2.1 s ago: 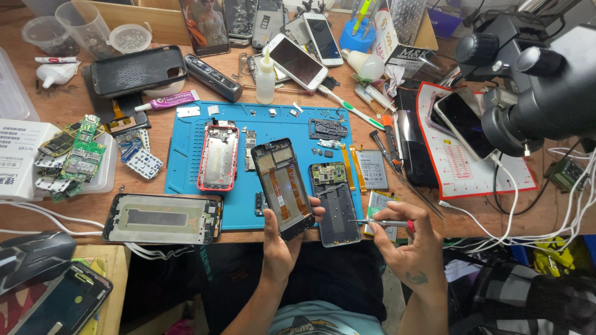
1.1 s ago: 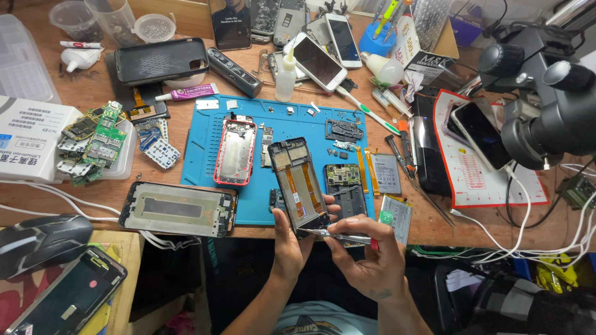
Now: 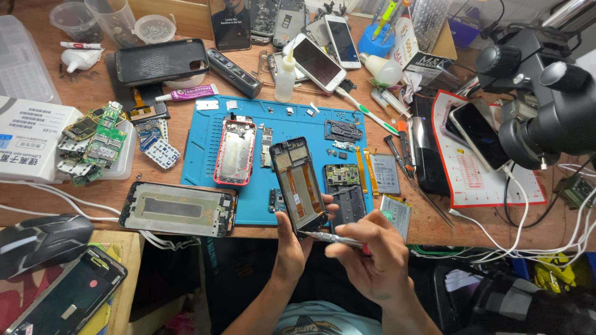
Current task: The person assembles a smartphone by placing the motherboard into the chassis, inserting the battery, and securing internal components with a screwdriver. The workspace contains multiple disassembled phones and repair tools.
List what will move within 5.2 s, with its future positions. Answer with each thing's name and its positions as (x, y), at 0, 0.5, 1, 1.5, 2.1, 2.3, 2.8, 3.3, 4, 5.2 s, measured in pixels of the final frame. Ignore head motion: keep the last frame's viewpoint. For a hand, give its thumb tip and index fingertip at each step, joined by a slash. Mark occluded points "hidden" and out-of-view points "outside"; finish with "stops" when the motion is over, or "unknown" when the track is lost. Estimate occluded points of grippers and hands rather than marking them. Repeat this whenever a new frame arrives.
silver screwdriver with red cap: (337, 240) (333, 241) (336, 238) (330, 241) (330, 241) (332, 241) (333, 243) (350, 251) (429, 207) (444, 209)
left hand: (273, 214)/(322, 195) (273, 216)/(322, 197) (272, 214)/(323, 197) (272, 215)/(321, 196) (271, 216)/(320, 196) (272, 215)/(320, 196) (273, 215)/(320, 196) (279, 214)/(317, 195) (289, 206)/(321, 190) (292, 207)/(322, 196)
right hand: (322, 248)/(339, 227) (326, 241)/(337, 233) (329, 252)/(344, 233) (322, 248)/(338, 239) (322, 249)/(337, 240) (317, 248)/(342, 236) (318, 250)/(338, 238) (341, 260)/(360, 247) (424, 211)/(434, 209) (350, 184)/(355, 165)

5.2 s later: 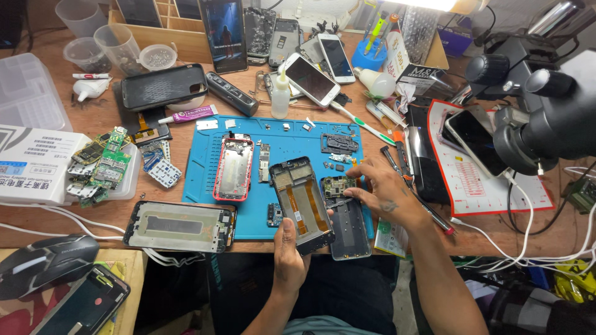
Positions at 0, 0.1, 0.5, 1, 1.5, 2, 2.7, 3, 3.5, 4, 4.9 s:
black phone chassis with orange flex cables: (302, 206) (301, 206) (302, 206) (311, 207) (315, 212) stops
dark green phone motherboard: (338, 187) (338, 187) (339, 189) (341, 158) (320, 164) (319, 166) (316, 174) stops
left hand: (287, 220)/(317, 208) (286, 220)/(317, 208) (284, 221)/(317, 208) (290, 220)/(325, 220) (294, 220)/(327, 222) (295, 221)/(325, 228) (294, 219)/(318, 231) (295, 222)/(322, 230) (296, 223)/(323, 226) (294, 218)/(318, 234) (294, 221)/(318, 214)
right hand: (345, 194)/(349, 175) (345, 194)/(351, 176) (354, 187)/(351, 180) (358, 161)/(362, 151) (338, 162)/(340, 153) (338, 164)/(340, 156) (335, 173)/(335, 164) (335, 173)/(335, 163) (336, 173)/(336, 163) (335, 172)/(334, 163) (332, 175)/(331, 165)

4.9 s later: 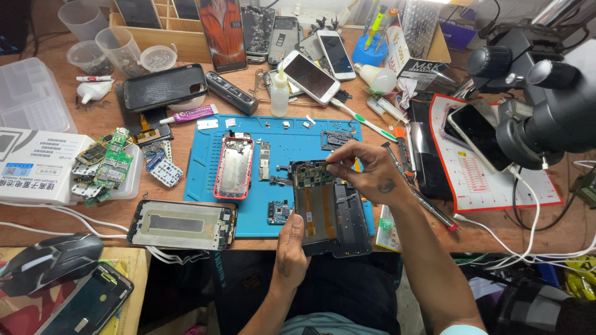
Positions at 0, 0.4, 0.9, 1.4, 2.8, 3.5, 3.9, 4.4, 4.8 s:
black phone chassis with orange flex cables: (316, 208) (316, 209) (316, 210) (318, 210) (317, 223) stops
dark green phone motherboard: (312, 173) (311, 174) (312, 174) (317, 176) (305, 194) stops
left hand: (293, 219)/(317, 212) (296, 217)/(318, 203) (297, 216)/(324, 211) (300, 218)/(326, 206) (290, 209)/(312, 224) stops
right hand: (330, 172)/(329, 163) (327, 171)/(328, 163) (326, 172)/(326, 165) (321, 175)/(328, 161) (320, 207)/(318, 179) (318, 210)/(316, 179) (318, 210)/(319, 180) (320, 211)/(322, 181) (321, 212)/(315, 182)

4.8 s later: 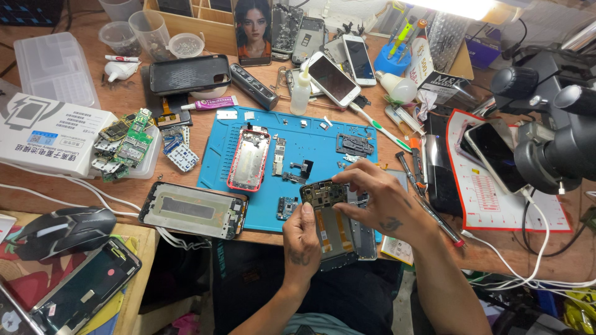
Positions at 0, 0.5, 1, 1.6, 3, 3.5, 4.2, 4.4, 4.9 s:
left hand: (306, 205)/(325, 222) (306, 205)/(326, 223) (309, 207)/(327, 221) (310, 207)/(330, 215) (325, 214)/(331, 223) (319, 211)/(331, 213) stops
right hand: (336, 211)/(334, 181) (340, 198)/(334, 183) (335, 189)/(336, 183) (332, 193)/(331, 184) (335, 203)/(330, 191) (329, 216)/(323, 186) (325, 216)/(317, 189) stops

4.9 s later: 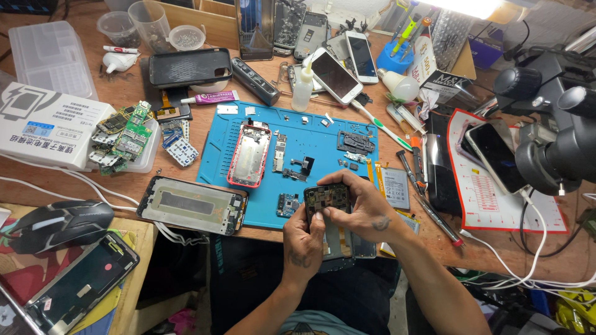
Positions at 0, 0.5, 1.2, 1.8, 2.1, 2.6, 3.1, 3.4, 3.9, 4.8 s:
right hand: (323, 213)/(320, 186) (323, 212)/(318, 186) (326, 216)/(320, 186) (351, 209)/(341, 183) (345, 209)/(339, 186) (344, 208)/(338, 187) (344, 209)/(339, 188) (350, 215)/(341, 183) (353, 206)/(345, 188) (349, 205)/(344, 189)

